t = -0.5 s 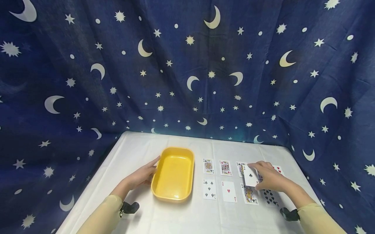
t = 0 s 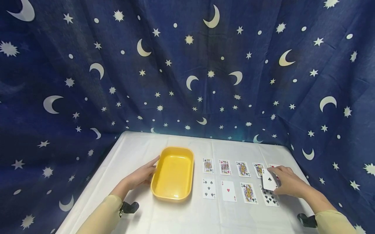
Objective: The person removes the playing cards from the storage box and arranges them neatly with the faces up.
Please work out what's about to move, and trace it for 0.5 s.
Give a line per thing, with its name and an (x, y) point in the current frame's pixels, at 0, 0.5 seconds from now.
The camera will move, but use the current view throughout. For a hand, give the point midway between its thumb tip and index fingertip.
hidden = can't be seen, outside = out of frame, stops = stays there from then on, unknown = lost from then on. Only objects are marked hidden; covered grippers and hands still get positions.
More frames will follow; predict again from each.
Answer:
ace of clubs playing card: (270, 179) (284, 191)
right hand: (273, 183) (289, 193)

